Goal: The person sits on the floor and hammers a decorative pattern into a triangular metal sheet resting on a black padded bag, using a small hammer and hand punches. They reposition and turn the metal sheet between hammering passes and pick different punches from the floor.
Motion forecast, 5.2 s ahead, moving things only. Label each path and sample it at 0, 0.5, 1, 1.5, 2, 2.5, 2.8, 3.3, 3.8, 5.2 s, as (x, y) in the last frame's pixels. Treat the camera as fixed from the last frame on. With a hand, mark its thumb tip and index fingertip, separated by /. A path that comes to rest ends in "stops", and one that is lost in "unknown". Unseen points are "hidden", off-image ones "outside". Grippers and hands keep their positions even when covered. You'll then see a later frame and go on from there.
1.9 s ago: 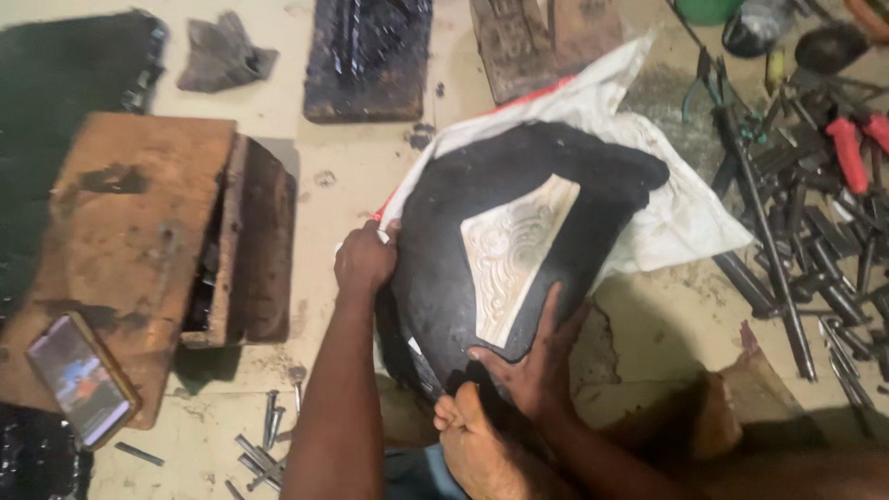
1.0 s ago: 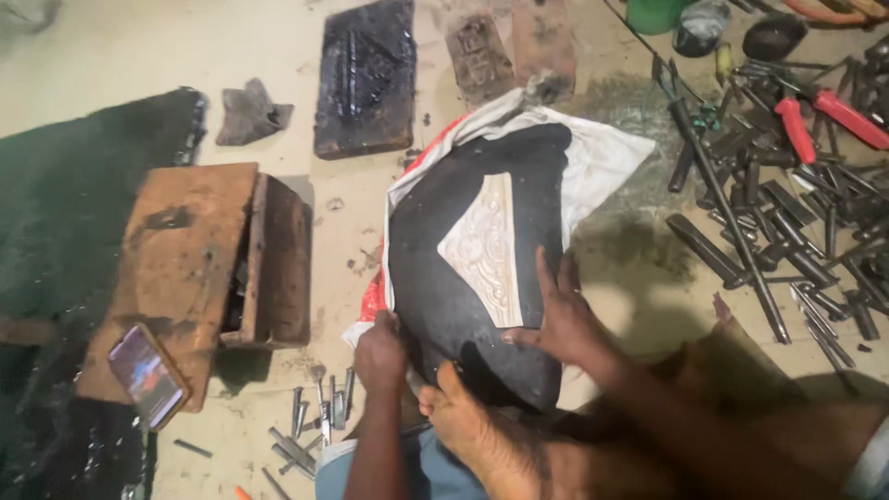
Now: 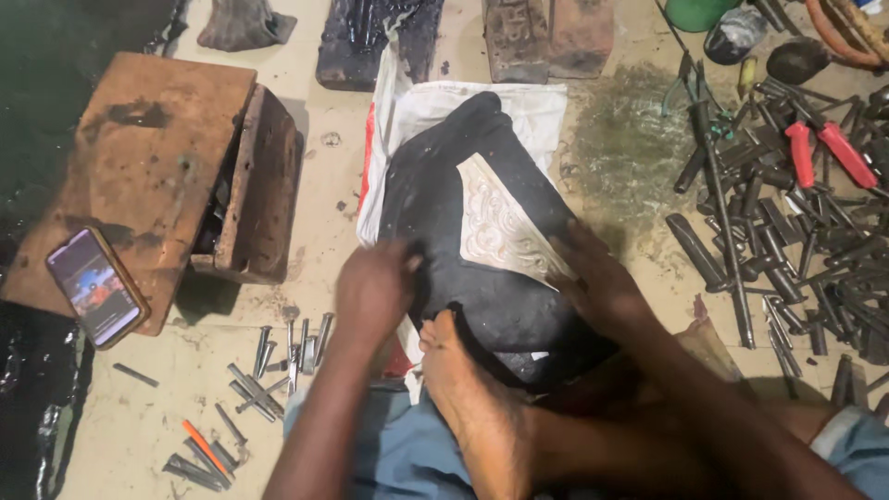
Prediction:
small hammer: hidden hidden hidden hidden hidden outside outside outside (517, 496) (520, 483)
left hand: (420, 279)/(412, 256) (476, 279)/(471, 231) (477, 262)/(473, 230) (471, 264)/(471, 217) (393, 348)/(380, 340) (382, 356)/(374, 340) (388, 360)/(379, 346) (429, 304)/(414, 290) (386, 343)/(396, 336) (211, 433)/(191, 420)
right hand: (553, 287)/(555, 245) (543, 287)/(528, 257) (547, 293)/(525, 262) (543, 285)/(524, 248) (469, 395)/(427, 338) (549, 228)/(573, 160) (566, 184)/(583, 147) (580, 461)/(560, 405) (581, 206)/(590, 174) (600, 213)/(604, 185)

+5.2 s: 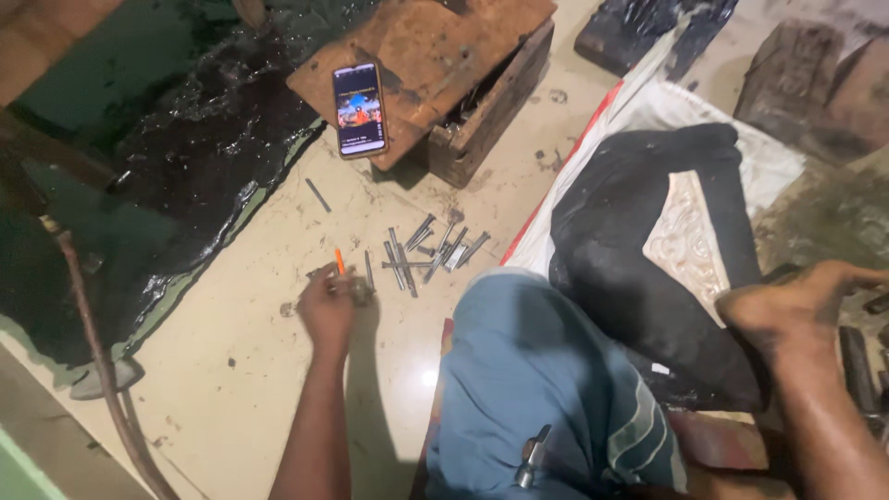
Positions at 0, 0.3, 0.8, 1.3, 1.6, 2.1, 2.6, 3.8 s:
small hammer: (556, 475) (603, 476) (692, 477) (794, 479) (821, 463) (795, 364) (753, 347) (785, 315)
small steel punch: hidden hidden (445, 207) (676, 228) (678, 256) (677, 268) (668, 266) (670, 272)
left hand: (348, 277)/(338, 259) (449, 221)/(441, 222) (460, 205)/(457, 207) (686, 239)/(689, 229) (676, 257)/(682, 256) (673, 268)/(687, 263) (661, 266)/(673, 267) (670, 269)/(676, 266)
right hand: (771, 295)/(790, 272) (766, 290)/(782, 267) (751, 300)/(766, 278) outside outside (769, 440)/(789, 414) (714, 434)/(764, 382) (770, 397)/(793, 370)

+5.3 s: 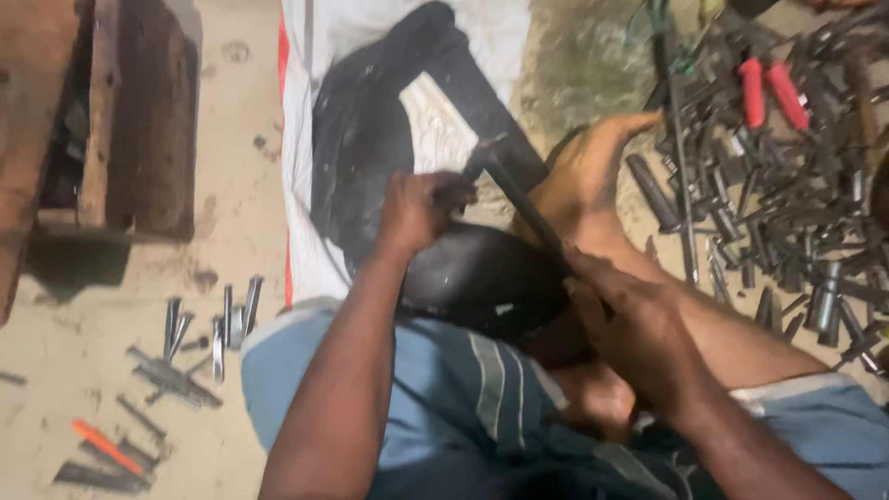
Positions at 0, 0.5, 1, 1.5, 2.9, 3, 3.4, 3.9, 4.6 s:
small hammer: (528, 211) (579, 184) (548, 196) (534, 213) (542, 214) (578, 205) (611, 246) (581, 229) (618, 202)
small steel punch: (463, 194) (470, 188) (469, 195) (473, 194) (476, 194) (468, 176) (493, 174) (480, 193) (484, 196)
left hand: (455, 197)/(467, 185) (461, 193)/(471, 184) (469, 196)/(471, 184) (473, 195)/(474, 188) (480, 192)/(475, 180) (469, 176)/(464, 162) (491, 183)/(493, 167) (473, 192)/(481, 182) (480, 193)/(484, 193)
right hand: (576, 294)/(571, 253) (610, 263)/(617, 236) (598, 280)/(600, 246) (586, 297)/(587, 262) (597, 303)/(596, 265) (618, 299)/(634, 251) (632, 331)/(650, 282) (597, 309)/(608, 256) (633, 276)/(639, 233)

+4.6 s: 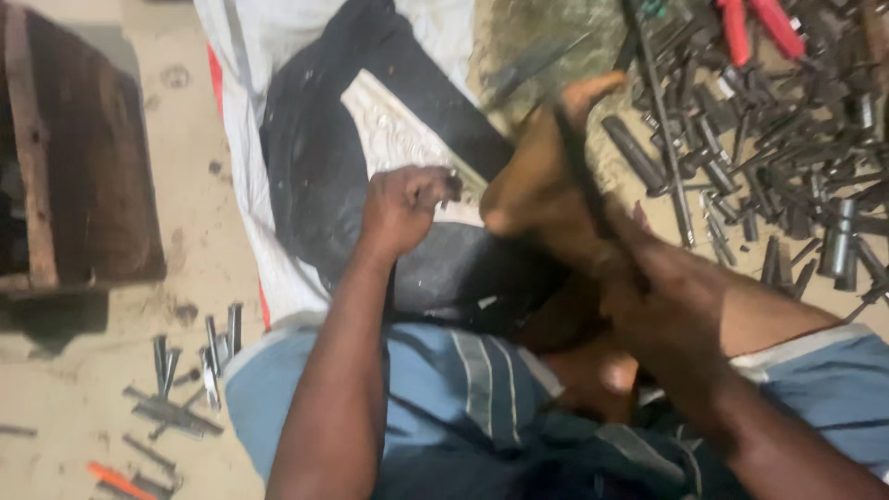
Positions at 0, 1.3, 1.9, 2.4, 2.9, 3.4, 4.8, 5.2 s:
small hammer: (583, 174) (527, 202) (527, 202) (547, 194) (562, 184) (551, 211) (543, 214) (612, 166)
small steel punch: (450, 183) (456, 188) (459, 189) (461, 186) (467, 188) (469, 186) (450, 183) (450, 188)
left hand: (445, 181)/(450, 181) (444, 185)/(459, 182) (449, 187)/(462, 179) (463, 191)/(464, 182) (464, 189)/(466, 182) (470, 192)/(470, 179) (440, 183)/(450, 173) (447, 190)/(452, 186)
right hand: (608, 251)/(610, 203) (579, 284)/(575, 245) (581, 282)/(573, 244) (608, 261)/(612, 232) (608, 266)/(616, 236) (597, 292)/(604, 259) (572, 293)/(581, 248) (619, 280)/(641, 221)

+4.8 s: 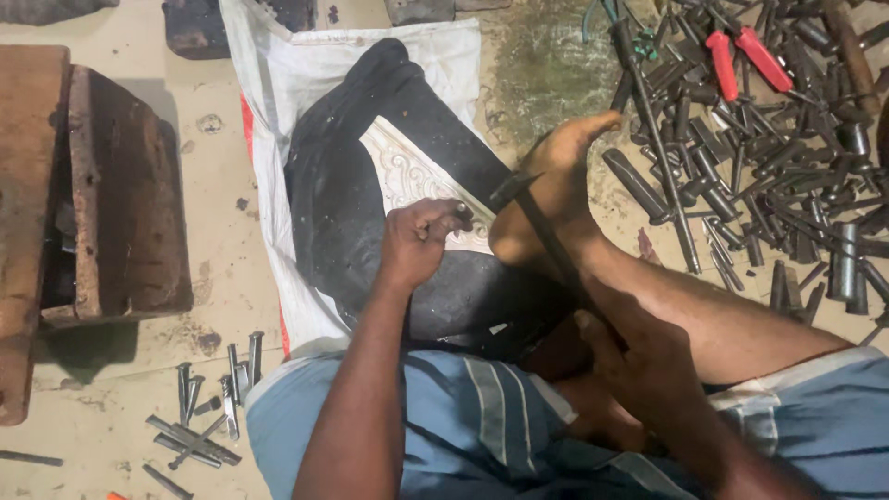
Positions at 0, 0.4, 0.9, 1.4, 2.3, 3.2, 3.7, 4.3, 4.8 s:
small hammer: (549, 243) (611, 198) (566, 231) (560, 223) (561, 220) (532, 250) (539, 273) (533, 272) (566, 276)
small steel punch: (460, 215) (460, 219) (462, 220) (466, 217) (472, 218) (477, 223) (422, 190) stops
left hand: (450, 216)/(459, 206) (457, 221)/(461, 218) (453, 222)/(464, 217) (452, 218)/(467, 215) (467, 222)/(475, 213) (476, 220)/(477, 210) (427, 197)/(426, 191) (425, 184)/(425, 174) (427, 182)/(423, 173)
right hand: (580, 318)/(586, 274) (624, 304)/(641, 248) (597, 315)/(603, 271) (592, 292)/(596, 262) (602, 283)/(606, 259) (588, 328)/(586, 292) (536, 253)/(535, 217) (511, 211)/(508, 177) (508, 192)/(510, 155)

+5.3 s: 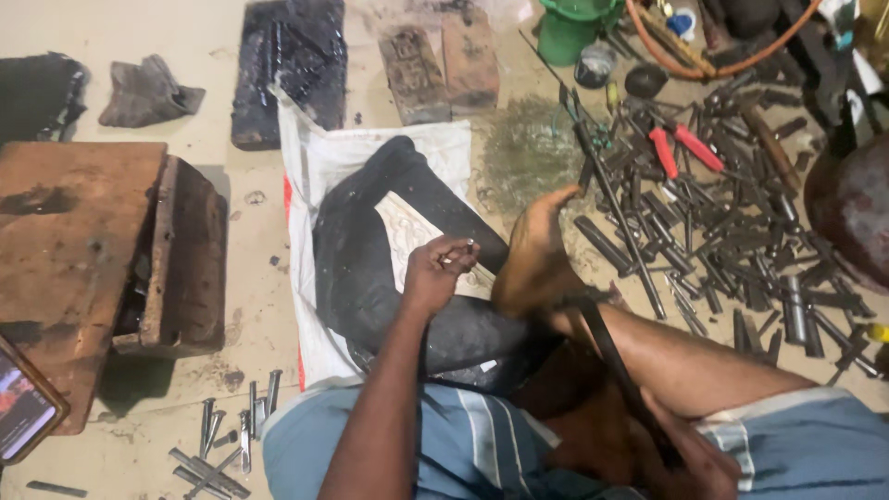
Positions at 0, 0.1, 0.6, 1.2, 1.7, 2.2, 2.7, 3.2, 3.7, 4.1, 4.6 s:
small hammer: (614, 361) (613, 348) (546, 294) (536, 303) (553, 274) (531, 287) (547, 297) (545, 266) (539, 282) (526, 301) (551, 291)
small steel punch: (464, 250) (463, 261) (466, 275) (471, 276) (474, 276) (472, 279) (474, 277) (475, 279) (477, 281) (477, 281) (468, 274)
left hand: (471, 260)/(471, 247) (472, 267)/(470, 255) (461, 279)/(471, 274) (471, 277)/(474, 272) (470, 276)/(476, 274) (470, 278)/(474, 273) (470, 276)/(476, 275) (467, 276)/(477, 275) (474, 283)/(478, 277) (479, 285)/(481, 278) (464, 276)/(468, 268)
right hand: (643, 432)/(655, 398) (631, 413)/(646, 377) (574, 363)/(576, 321) (558, 361)/(555, 321) (575, 329)/(568, 297) (566, 335)/(559, 307) (572, 343)/(561, 320) (586, 325)/(588, 298) (583, 345)/(580, 314) (576, 375)/(566, 344) (575, 358)/(577, 313)

